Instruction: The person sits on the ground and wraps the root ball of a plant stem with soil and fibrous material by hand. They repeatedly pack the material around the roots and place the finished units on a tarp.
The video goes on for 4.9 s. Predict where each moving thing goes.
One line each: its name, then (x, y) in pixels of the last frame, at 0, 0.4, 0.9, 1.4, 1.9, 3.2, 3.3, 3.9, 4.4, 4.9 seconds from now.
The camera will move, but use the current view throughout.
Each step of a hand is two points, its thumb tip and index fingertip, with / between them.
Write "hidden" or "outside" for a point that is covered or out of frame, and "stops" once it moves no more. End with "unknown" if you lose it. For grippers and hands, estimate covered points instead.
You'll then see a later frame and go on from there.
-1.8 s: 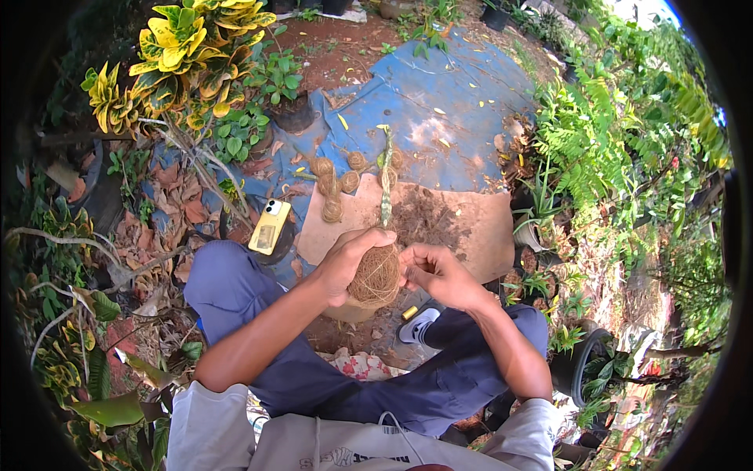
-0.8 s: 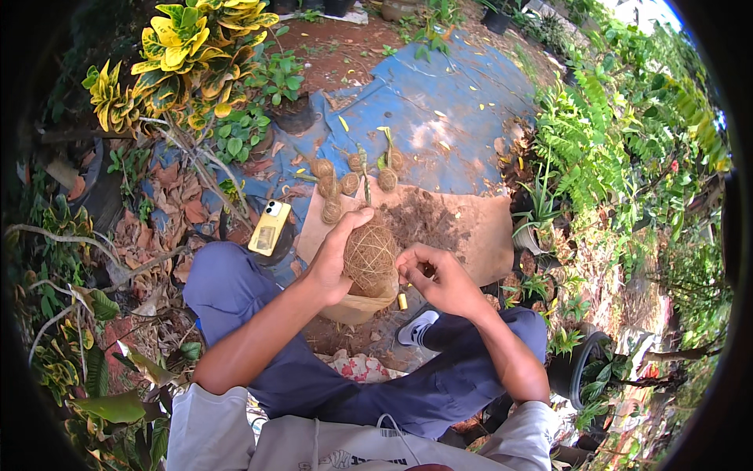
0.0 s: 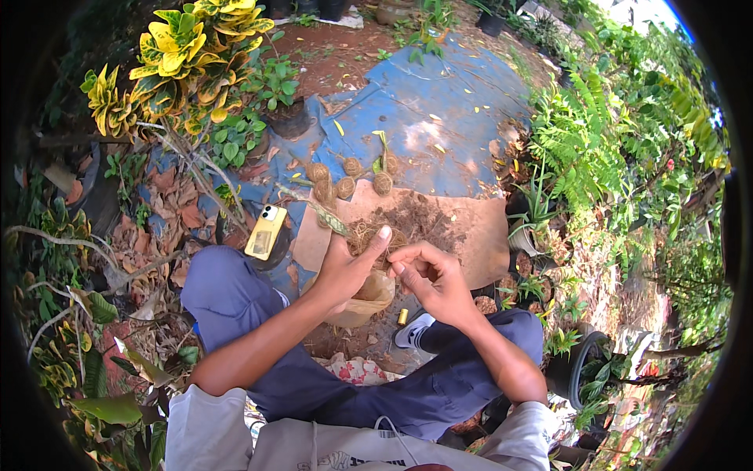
twine-wrapped fiber root ball with plant stem: (372, 248) (372, 265) (383, 256) (379, 239) (385, 281) (381, 284) (383, 287) (375, 276) (368, 269) (367, 268)
small gold thread spool: (402, 317) (403, 306) (396, 299) (396, 308) (401, 324) (391, 344) stops
left hand: (385, 230)/(374, 219) (368, 221)/(387, 237) (387, 235)/(395, 235) (355, 208)/(375, 222) (393, 243)/(402, 256) (389, 252)/(402, 257) (389, 253)/(406, 258) (390, 252)/(383, 246) stops
right hand: (398, 268)/(392, 262) (404, 261)/(396, 258) (413, 246)/(408, 238) (394, 289)/(384, 284) (424, 243)/(417, 245) (413, 249)/(404, 253) (417, 243)/(407, 245) (415, 274)/(402, 294) (426, 242)/(411, 233) (416, 247)/(417, 244)

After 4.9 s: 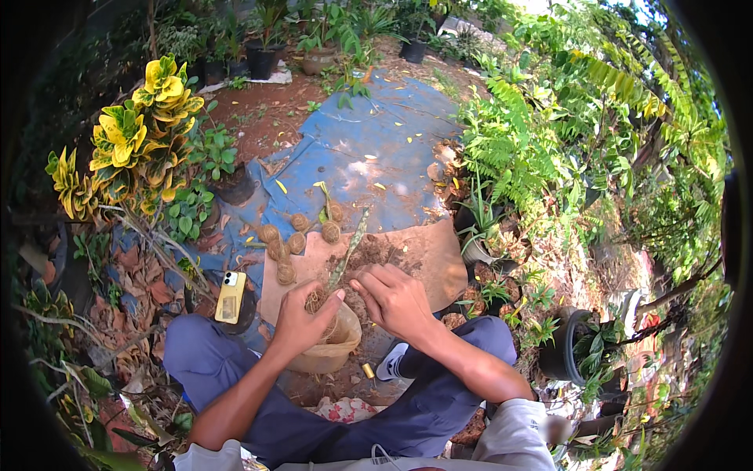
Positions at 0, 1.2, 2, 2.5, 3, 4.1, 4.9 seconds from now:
twine-wrapped fiber root ball with plant stem: (321, 312) (314, 319) (336, 307) (330, 295) (336, 278) (305, 265) (348, 259)
left hand: (340, 297)/(331, 295) (321, 284)/(325, 290) (310, 262)/(327, 275) (310, 250)/(327, 267) (328, 273)/(325, 255) (299, 262)/(289, 256) (294, 256)/(289, 258)
right hand: (359, 285)/(360, 281) (385, 268)/(394, 271) (462, 220)/(472, 208) (386, 270)/(386, 249) (360, 294)/(358, 263) (405, 241)/(404, 234) (396, 242)/(395, 238)

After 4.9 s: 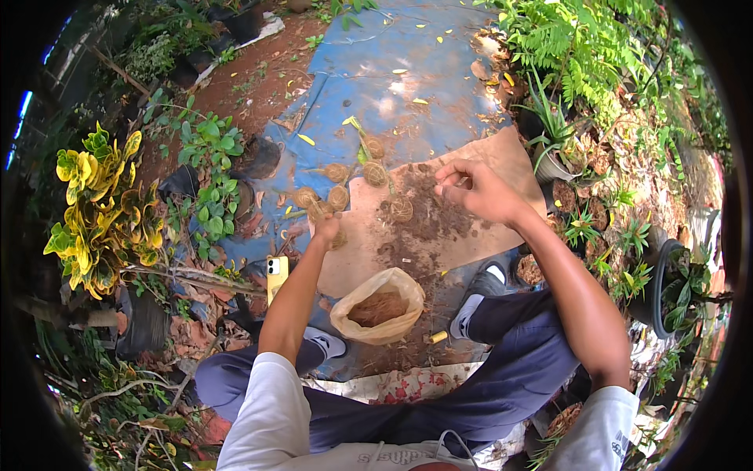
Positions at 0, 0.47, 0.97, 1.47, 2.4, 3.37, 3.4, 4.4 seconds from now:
twine-wrapped fiber root ball with plant stem: (400, 210) (400, 210) (390, 210) (351, 223) (349, 233) stops
left hand: (340, 213)/(337, 216) (313, 235)/(297, 212) (289, 250)/(270, 220) (293, 266)/(275, 233) (302, 252)/(299, 239) (311, 294)/(307, 284) (321, 310)/(313, 301) (413, 434)/(406, 424)
right hand: (439, 191)/(440, 183) (429, 232)/(429, 208) (387, 223)/(393, 196) (353, 233)/(354, 209) unknown

